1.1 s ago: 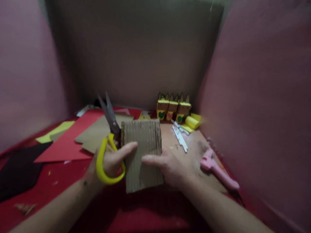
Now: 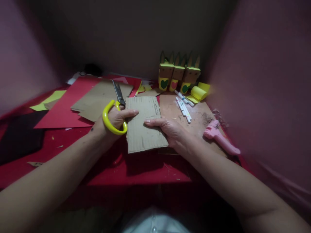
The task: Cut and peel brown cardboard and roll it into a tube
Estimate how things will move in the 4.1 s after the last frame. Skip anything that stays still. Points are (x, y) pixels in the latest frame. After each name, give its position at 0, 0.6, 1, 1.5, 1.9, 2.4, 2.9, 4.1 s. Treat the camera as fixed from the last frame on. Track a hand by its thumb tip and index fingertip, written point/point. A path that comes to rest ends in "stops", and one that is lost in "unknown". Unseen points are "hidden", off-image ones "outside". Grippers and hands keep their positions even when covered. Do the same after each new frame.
yellow-handled scissors: (119, 106) (119, 105) (113, 102) (109, 101) (112, 101) (110, 100) (118, 104) (117, 104)
left hand: (144, 113)/(140, 108) (143, 112)/(141, 108) (142, 107)/(143, 98) (138, 110)/(137, 98) (139, 108)/(142, 98) (130, 100)/(133, 102) (144, 111)/(142, 111) (142, 116)/(140, 112)
right hand: (143, 125)/(139, 120) (142, 123)/(139, 120) (147, 110)/(140, 111) (144, 118)/(138, 111) (145, 118)/(139, 112) (148, 117)/(145, 116) (148, 119)/(144, 119) (149, 121)/(144, 119)

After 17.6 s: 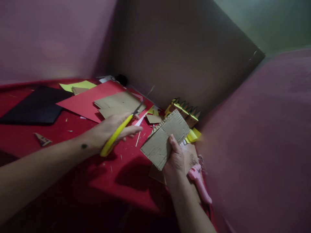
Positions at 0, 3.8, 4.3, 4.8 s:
brown corrugated cardboard rectangle: (165, 139) (161, 151) (162, 153) (162, 154)
right hand: (171, 136)/(170, 133) (175, 141)/(179, 134) (174, 144)/(177, 139) (173, 144)/(174, 141)

